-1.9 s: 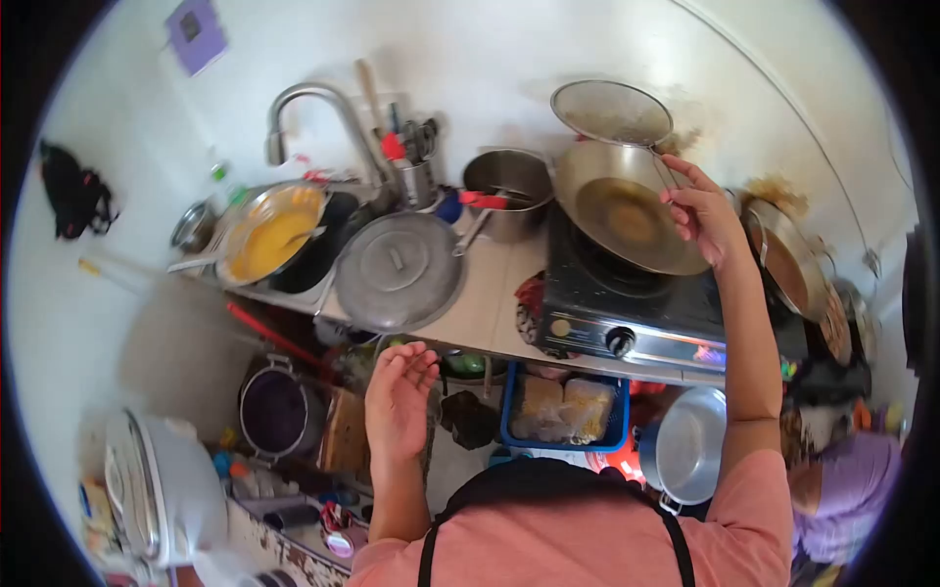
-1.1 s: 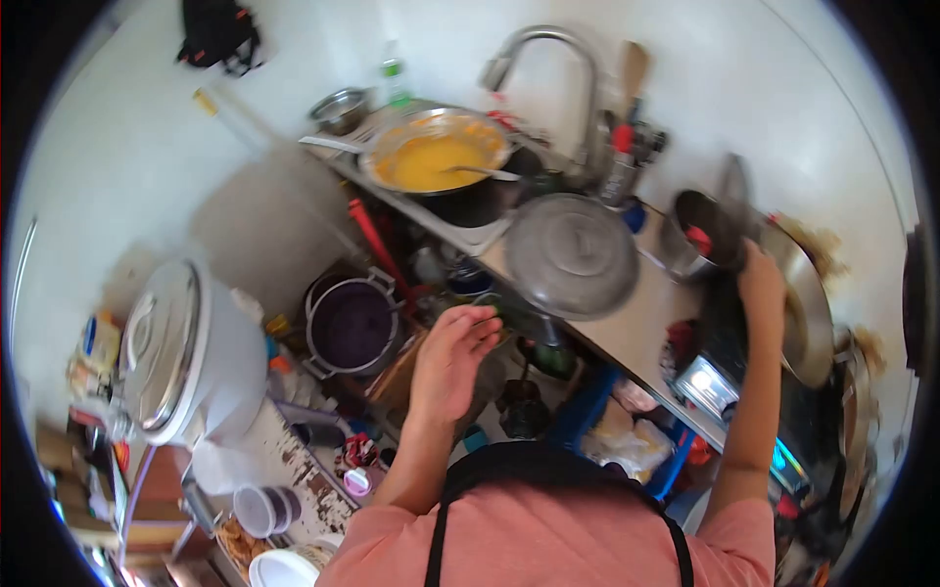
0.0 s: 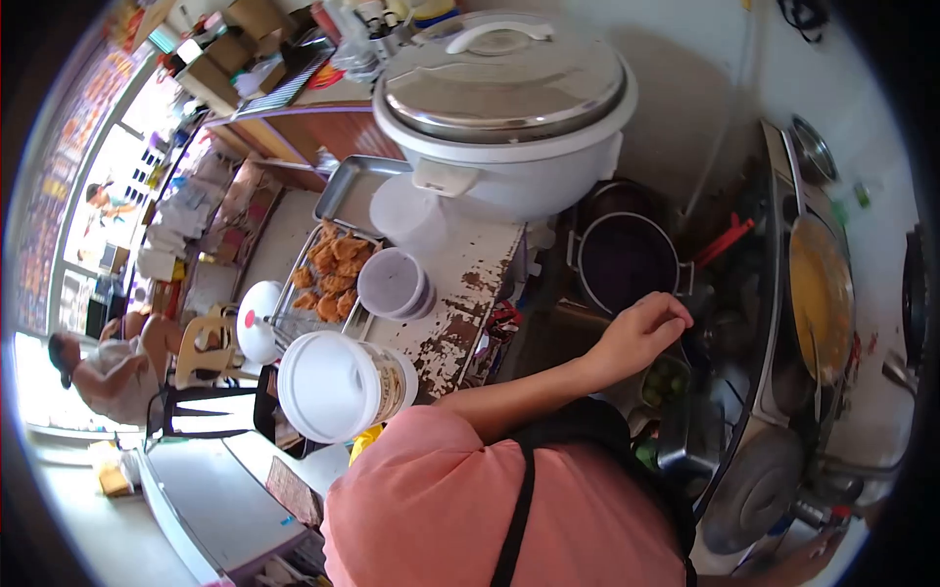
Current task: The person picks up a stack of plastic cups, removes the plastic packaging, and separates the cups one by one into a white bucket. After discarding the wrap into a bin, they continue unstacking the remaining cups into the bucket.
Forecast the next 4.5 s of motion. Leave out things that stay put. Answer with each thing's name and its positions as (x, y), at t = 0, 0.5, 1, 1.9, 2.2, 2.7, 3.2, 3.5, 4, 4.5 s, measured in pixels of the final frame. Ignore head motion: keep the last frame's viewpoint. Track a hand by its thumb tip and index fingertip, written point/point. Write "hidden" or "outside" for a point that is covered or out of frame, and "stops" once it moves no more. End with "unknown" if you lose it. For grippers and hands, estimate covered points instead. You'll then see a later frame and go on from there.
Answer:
stack of clear plastic cups: (407, 211) (407, 211) (407, 211) (411, 211) (419, 213) (496, 269) (487, 316) (487, 325) (503, 323) (556, 345)
clear plastic wrap with pink label: (407, 211) (407, 211) (407, 211) (410, 212) (418, 213) (492, 259) (485, 321) (486, 330) (500, 332) (551, 353)
left hand: (679, 325)/(682, 325) (450, 279)/(465, 276) (423, 288)/(427, 282) (396, 229)/(376, 224) (408, 215)/(368, 218) (447, 305)/(457, 294) (427, 351)/(457, 310) (418, 343)/(463, 299) (444, 354)/(452, 286) (556, 384)/(490, 249)

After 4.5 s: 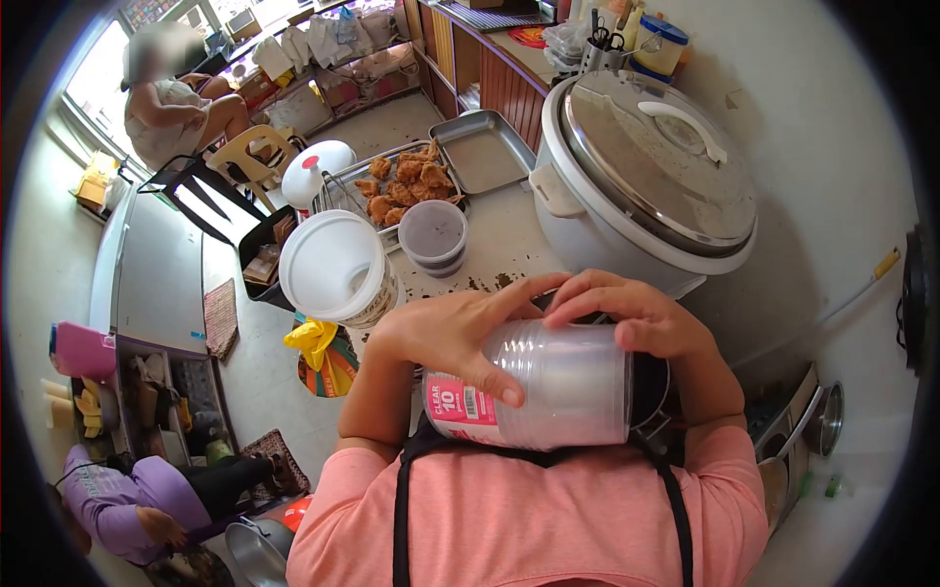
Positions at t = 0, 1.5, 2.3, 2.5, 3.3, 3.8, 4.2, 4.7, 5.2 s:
stack of clear plastic cups: (536, 386) (538, 398) (528, 401) (530, 403) (536, 413) (529, 411) (532, 407) stops
clear plastic wrap with pink label: (529, 389) (531, 398) (521, 402) (523, 404) (528, 414) (522, 413) (525, 408) stops
left hand: (518, 413)/(552, 277) (506, 441)/(573, 254) (512, 440)/(565, 257) (515, 438)/(571, 259) (525, 437)/(584, 272) (522, 438)/(576, 271) (526, 433)/(580, 275) stops
right hand: (619, 342)/(557, 326) (631, 375)/(575, 359) (601, 375)/(581, 364) (597, 380)/(584, 371) (589, 412)/(586, 393) (590, 414)/(569, 395) (589, 413)/(570, 392) (588, 407)/(587, 395) (581, 409)/(581, 385)

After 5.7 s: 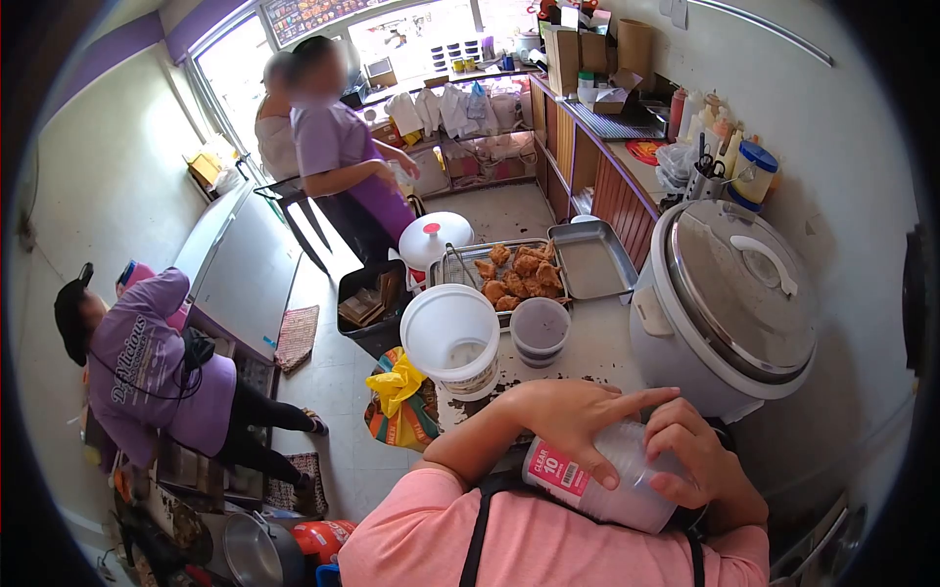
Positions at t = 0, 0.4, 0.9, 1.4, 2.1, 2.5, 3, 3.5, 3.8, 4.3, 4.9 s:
stack of clear plastic cups: (611, 475) (616, 469) (618, 463) (614, 463) (609, 465) (611, 465) (611, 467) (614, 468) (608, 461) (607, 453) (606, 446)
clear plastic wrap with pink label: (605, 475) (610, 469) (615, 463) (611, 462) (609, 465) (611, 465) (611, 467) (614, 468) (618, 463) (611, 453) (606, 446)
left hand: (606, 488)/(666, 380) (610, 486)/(671, 378) (615, 477)/(672, 377) (610, 476)/(664, 376) (605, 479)/(660, 380) (606, 479)/(662, 379) (608, 478)/(664, 385) (604, 479)/(654, 419) (583, 470)/(637, 414) (578, 454)/(631, 408) (578, 442)/(630, 400)
right hand: (644, 481)/(654, 455) (651, 474)/(658, 454) (650, 469)/(659, 450) (651, 457)/(659, 443) (666, 449)/(665, 447) (670, 442)/(668, 443) (673, 441)/(670, 444) (673, 447)/(669, 442) (733, 435)/(721, 444) (684, 465)/(684, 463) (659, 497)/(668, 471)

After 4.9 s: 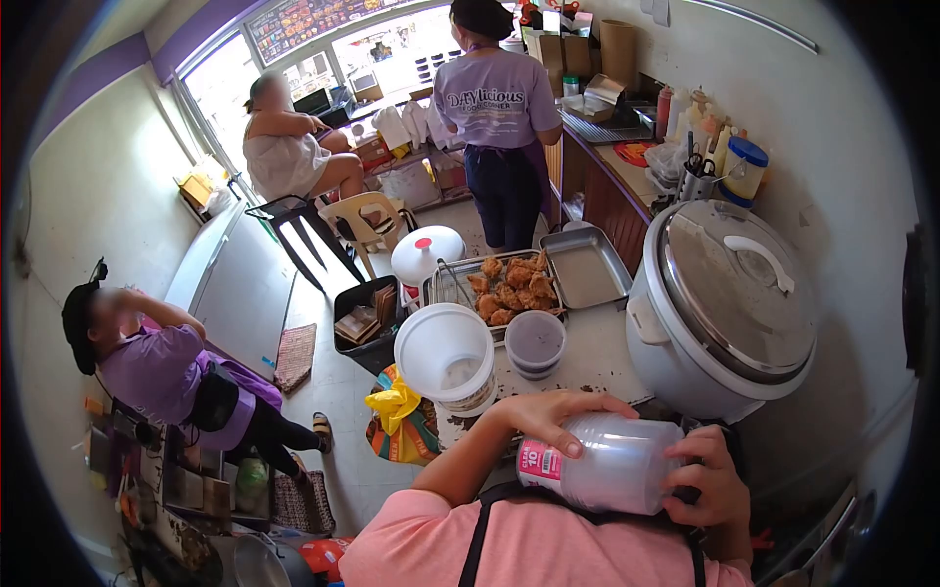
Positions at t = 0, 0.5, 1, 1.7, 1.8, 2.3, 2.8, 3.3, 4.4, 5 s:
stack of clear plastic cups: (604, 462) (601, 465) (600, 458) (599, 461) (598, 461) (589, 449) (584, 451) (571, 444) (615, 458) (623, 467)
clear plastic wrap with pink label: (604, 462) (601, 465) (606, 458) (602, 458) (601, 458) (586, 449) (574, 455) (621, 437) (577, 454) (578, 459)
left hand: (574, 462)/(626, 414) (570, 457)/(622, 417) (566, 438)/(610, 410) (573, 439)/(611, 415) (573, 439)/(608, 413) (570, 424)/(598, 406) (590, 416)/(605, 409) (528, 419)/(586, 407) (610, 407)/(614, 415) (586, 419)/(599, 415)
right hand: (660, 509)/(667, 485) (641, 517)/(663, 515) (635, 497)/(654, 497) (630, 505)/(645, 499) (629, 504)/(643, 498) (620, 479)/(606, 462) (601, 469)/(593, 458) (646, 458)/(647, 453) (629, 413)/(598, 400) (644, 424)/(598, 434)

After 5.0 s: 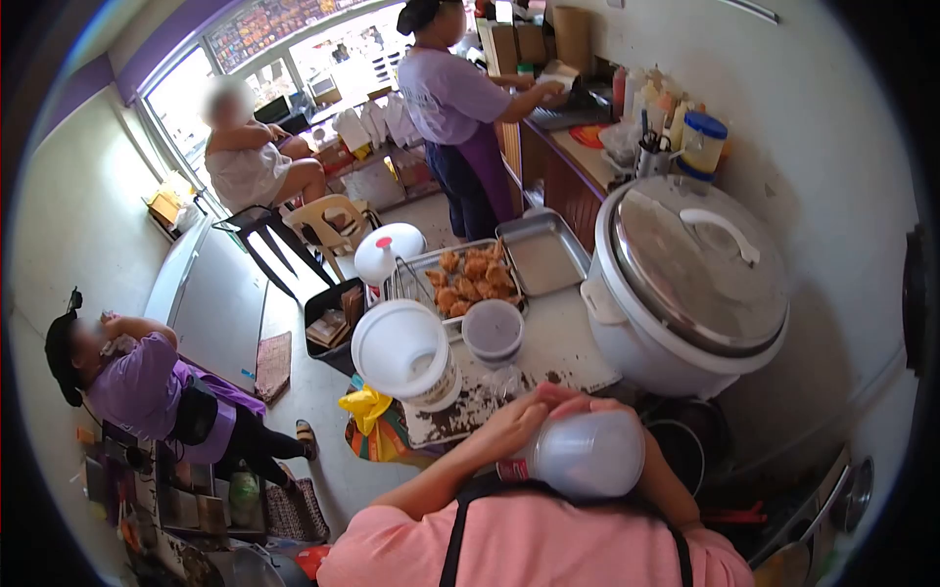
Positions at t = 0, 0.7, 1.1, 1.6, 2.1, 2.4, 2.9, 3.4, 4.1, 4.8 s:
stack of clear plastic cups: (583, 453) (587, 458) (587, 451) (605, 442) (601, 441) (599, 437) (588, 450) (579, 451) (584, 453) (590, 444)
clear plastic wrap with pink label: (535, 448) (538, 455) (506, 357) (552, 319) (588, 329) (589, 356) (588, 333) (584, 310) (621, 310) (591, 307)
left hand: (541, 407)/(556, 401) (536, 414)/(553, 402) (555, 412)/(564, 383) (589, 425)/(605, 379) (599, 434)/(595, 360) (586, 414)/(597, 395) (548, 348)/(556, 339) (569, 286)/(583, 293) (569, 371)/(627, 321) (584, 337)/(599, 340)
right hand: (599, 408)/(552, 421) (604, 415)/(560, 430) (609, 402)/(577, 376) (648, 412)/(615, 359) (622, 457)/(645, 361) (617, 448)/(630, 399) (624, 423)/(636, 387) (617, 440)/(621, 373) (656, 357)/(637, 375) (670, 394)/(654, 328)

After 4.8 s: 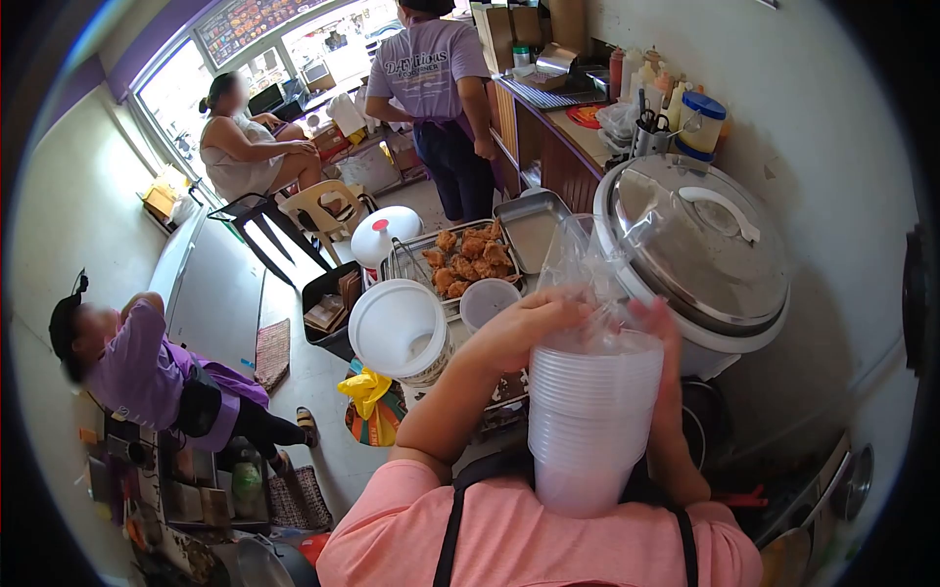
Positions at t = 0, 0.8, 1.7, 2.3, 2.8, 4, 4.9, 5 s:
stack of clear plastic cups: (592, 421) (613, 398) hidden hidden (674, 354) (456, 281) (723, 384) (741, 397)
clear plastic wrap with pink label: (590, 279) (319, 355) (268, 398) (268, 381) (261, 326) (334, 289) stops
left hand: (584, 310)/(600, 312) (338, 376)/(340, 368) (261, 406)/(256, 404) (271, 398)/(251, 394) (260, 329)/(254, 326) (332, 313)/(335, 313) (166, 366)/(147, 304) (276, 308)/(246, 215)
right hand: (673, 368)/(655, 302) (670, 421)/(600, 383) unknown

